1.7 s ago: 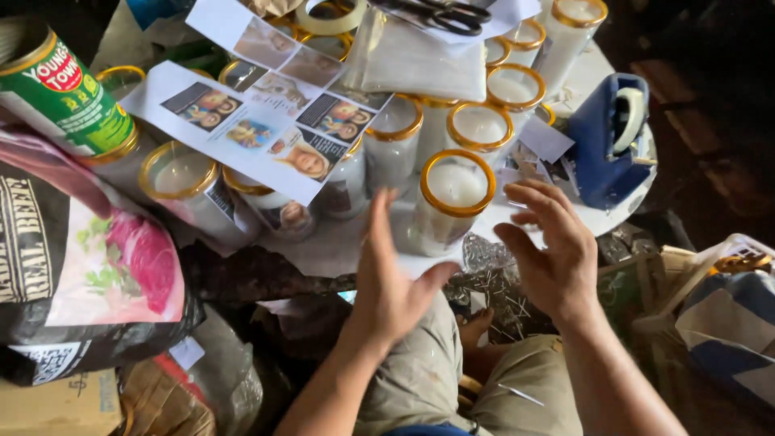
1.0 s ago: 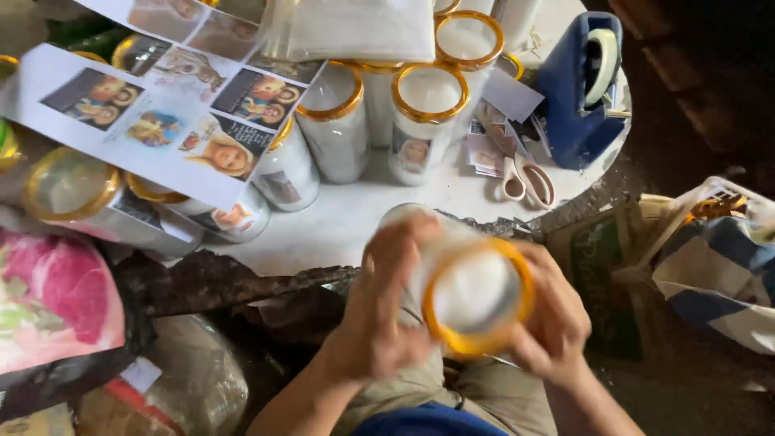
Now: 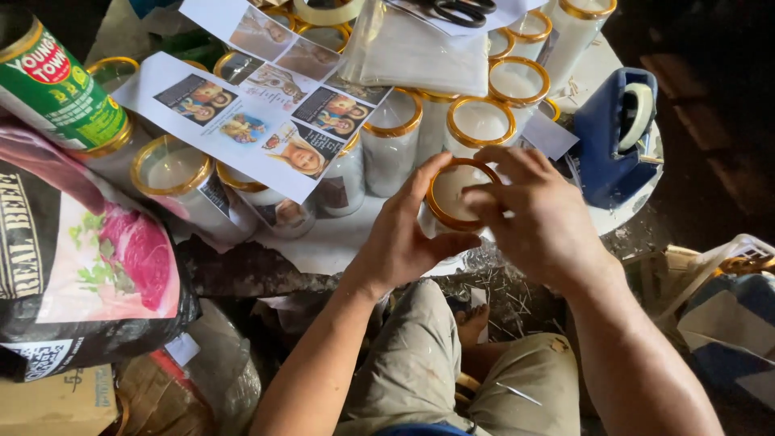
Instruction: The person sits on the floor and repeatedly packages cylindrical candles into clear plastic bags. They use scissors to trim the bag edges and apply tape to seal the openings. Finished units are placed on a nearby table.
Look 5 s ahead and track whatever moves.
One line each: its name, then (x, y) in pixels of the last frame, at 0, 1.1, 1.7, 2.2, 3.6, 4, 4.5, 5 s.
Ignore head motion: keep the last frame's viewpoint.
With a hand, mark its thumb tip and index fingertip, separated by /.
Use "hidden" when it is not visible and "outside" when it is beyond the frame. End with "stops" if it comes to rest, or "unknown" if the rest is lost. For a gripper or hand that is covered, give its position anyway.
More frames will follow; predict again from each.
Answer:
clear plastic bag: hidden hidden (422, 52) hidden (480, 302) (452, 319) (447, 349) (452, 351)
white-handled scissors: (551, 209) (551, 209) (551, 209) (551, 209) (551, 209) (542, 193) (556, 381) (549, 414)
left hand: (477, 243)/(448, 155) (426, 256)/(391, 190) (397, 276)/(374, 225) (406, 288)/(406, 236) (445, 295)/(449, 293) (422, 294)/(426, 294) (439, 297)/(442, 301) (450, 305)/(455, 309)
right hand: (475, 193)/(478, 185) (413, 52)/(410, 25) (401, 4)/(408, 4) unknown

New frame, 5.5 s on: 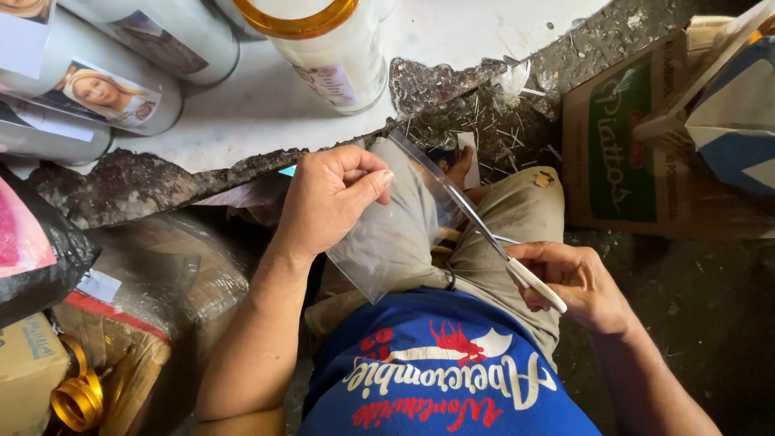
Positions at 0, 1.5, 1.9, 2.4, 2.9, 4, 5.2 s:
clear plastic bag: (390, 220) (374, 227) (367, 222) (382, 221) (389, 222) (399, 235) (408, 246)
white-handled scissors: (506, 257) (497, 251) (497, 250) (497, 261) (488, 252) (481, 247) (477, 239)
left hand: (382, 176)/(392, 177) (378, 188)/(380, 184) (387, 196)/(384, 180) (387, 187)/(398, 173) (398, 197)/(411, 181) (404, 184)/(422, 184) (420, 202)/(436, 206)
right hand: (530, 297)/(513, 258) (518, 290)/(500, 251) (519, 289)/(501, 249) (514, 299)/(499, 256) (507, 293)/(493, 252) (499, 282)/(487, 243) (492, 276)/(482, 236)

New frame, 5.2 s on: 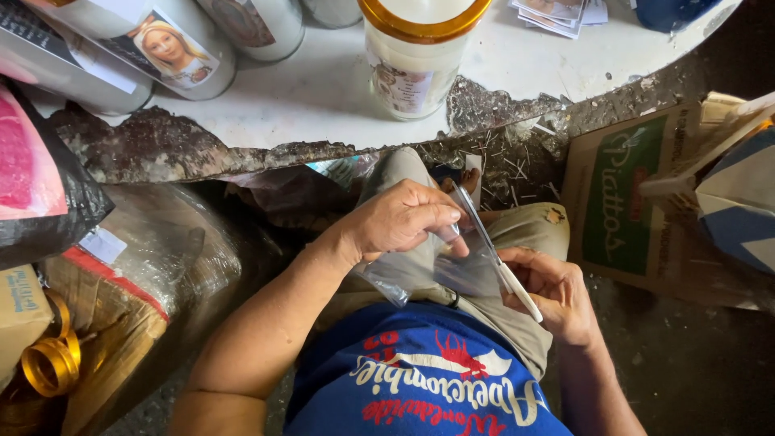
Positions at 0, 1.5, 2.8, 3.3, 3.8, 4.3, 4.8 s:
clear plastic bag: (436, 257) (474, 258) (499, 182) (499, 185) (469, 184) (446, 201) (508, 204)
white-handled scissors: (500, 262) (534, 208) (549, 252) (545, 246) (641, 51) (607, 10) (607, 10)
left hand: (457, 215)/(470, 222) (492, 242)/(503, 231) (496, 177)/(478, 187) (492, 212)/(488, 222) (445, 205)/(439, 204) (443, 200)/(439, 205) (515, 239)/(502, 250)
right hand: (508, 300)/(502, 259) (496, 242)/(534, 173) (555, 287)/(485, 260) (557, 260)/(497, 253) (600, 105)/(637, 77) (597, 78)/(602, 68) (505, 235)/(510, 228)

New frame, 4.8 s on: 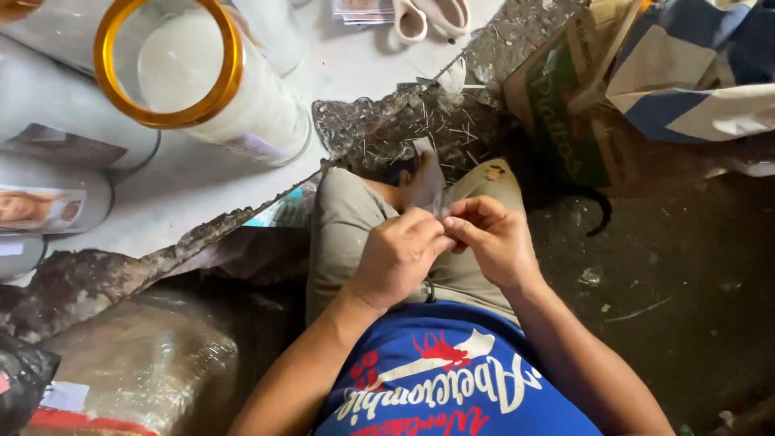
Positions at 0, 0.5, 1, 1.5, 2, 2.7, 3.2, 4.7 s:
white glass candle with gold rim: (212, 85) (212, 85) (212, 85) (212, 85) (212, 85) (265, 110) (257, 111) (278, 220)
clear plastic bag: (429, 194) (419, 216) outside (293, 35) outside (242, 79) (225, 82) (308, 256)
left hand: (441, 227)/(434, 242) (378, 212)/(384, 217) (42, 32)/outside (251, 171)/(202, 139) (206, 173)/(76, 53) (296, 168)/(175, 86) (288, 179)/(163, 54) (306, 345)/(287, 228)
right hand: (444, 221)/(448, 211) (454, 209)/(446, 201) outside (321, 78)/(316, 90) (271, 137)/outside (298, 166)/(268, 80) (295, 169)/(270, 87) (354, 260)/(348, 209)

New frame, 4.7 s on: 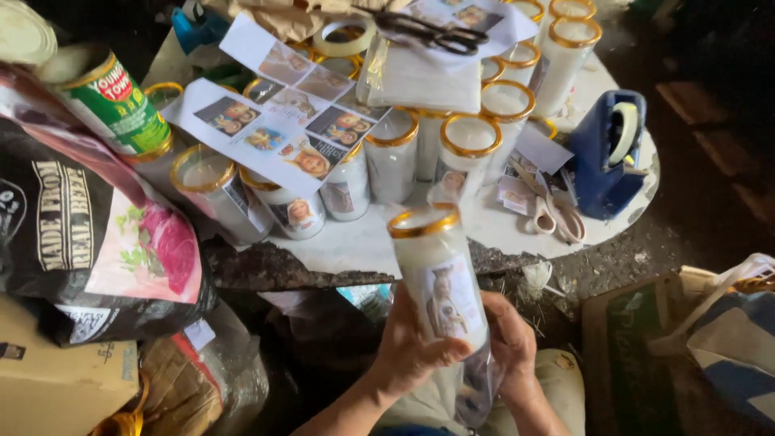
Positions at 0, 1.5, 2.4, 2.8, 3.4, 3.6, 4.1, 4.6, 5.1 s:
white glass candle with gold rim: (438, 281) (401, 360) (392, 348) (378, 390) (413, 384) (423, 375) (424, 380) (437, 367) (448, 357)
clear plastic bag: (451, 309) (406, 395) (397, 355) (392, 411) (432, 400) (450, 387) (448, 380) (454, 368) (455, 360)
left hand: (464, 340)/(457, 283) (384, 382)/(382, 346) (419, 390)/(425, 402) (396, 382)/(427, 364) (439, 402)/(482, 399) (458, 407)/(467, 368) (458, 399)/(460, 354) (466, 386)/(461, 337) (463, 391)/(453, 331)
right hand: (464, 335)/(474, 300) (419, 398)/(425, 397) (409, 396)/(421, 391) (405, 432)/(400, 419) (474, 387)/(471, 392) (473, 373)/(472, 368) (459, 357)/(463, 362) (463, 350)/(468, 361) (458, 347)/(464, 357)

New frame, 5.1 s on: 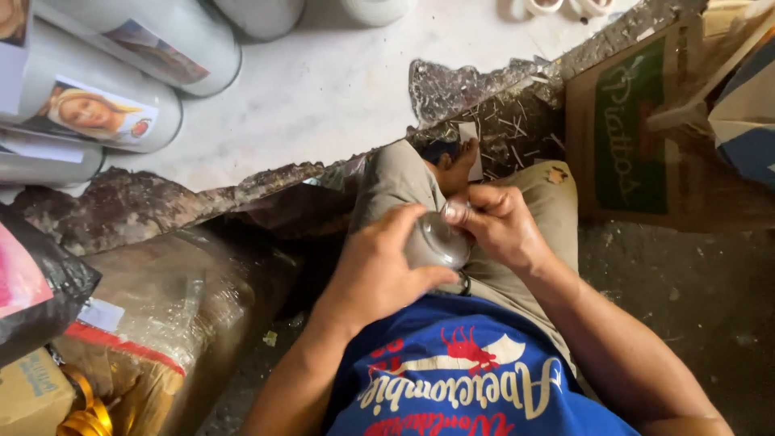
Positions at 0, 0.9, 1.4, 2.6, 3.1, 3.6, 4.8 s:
white glass candle with gold rim: (431, 246) (436, 258) (419, 260) (418, 261) (409, 278) (417, 264) (400, 280)
clear plastic bag: (441, 235) (438, 245) (419, 257) (419, 254) (413, 272) (420, 255) (403, 271)
white-handled scissors: (563, 6) (563, 6) (563, 6) hidden hidden hidden outside
left hand: (457, 276)/(431, 206) (459, 289)/(443, 252) (442, 293)/(428, 249) (412, 280)/(431, 231) (406, 261)/(429, 243) (420, 259)/(423, 231) (378, 278)/(402, 238)
right hand: (441, 214)/(451, 221) (446, 200)/(446, 195) outside (617, 56)/(602, 56) (417, 254)/(380, 225) (468, 257)/(469, 244) outside

